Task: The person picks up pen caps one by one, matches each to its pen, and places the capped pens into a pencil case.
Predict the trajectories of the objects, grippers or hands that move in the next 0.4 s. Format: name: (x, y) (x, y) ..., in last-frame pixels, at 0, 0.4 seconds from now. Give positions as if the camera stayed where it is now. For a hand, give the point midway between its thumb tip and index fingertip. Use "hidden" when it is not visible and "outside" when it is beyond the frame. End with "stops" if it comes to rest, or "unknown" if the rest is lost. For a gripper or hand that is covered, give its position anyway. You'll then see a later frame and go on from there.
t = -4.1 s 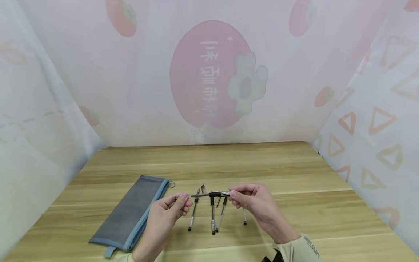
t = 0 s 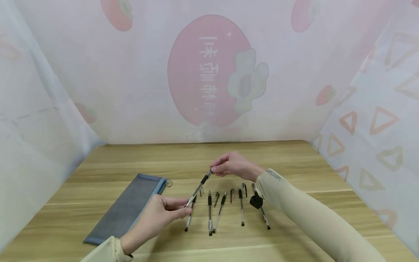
right hand: (206, 169) (198, 170)

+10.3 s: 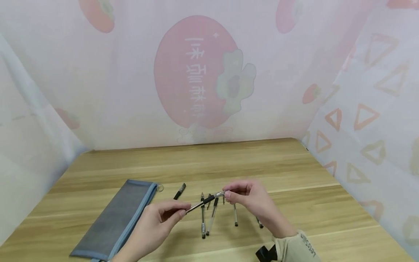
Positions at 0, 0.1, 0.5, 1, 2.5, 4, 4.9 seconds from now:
clear gel pen with black grip: (199, 205) (199, 205) (190, 197) (192, 196) (188, 200) stops
clear pen cap with black clip: (220, 194) (220, 196) (214, 195) (216, 193) (212, 198) stops
left hand: (184, 208) (181, 205) (166, 194) (166, 194) (165, 197) (166, 200) (167, 200)
right hand: (218, 192) (217, 194) (211, 196) (213, 194) (209, 197) stops

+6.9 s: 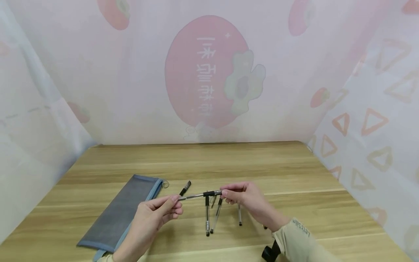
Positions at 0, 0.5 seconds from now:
clear pen cap with black clip: (219, 192) (216, 175)
left hand: (175, 197) (182, 203)
right hand: (215, 191) (213, 173)

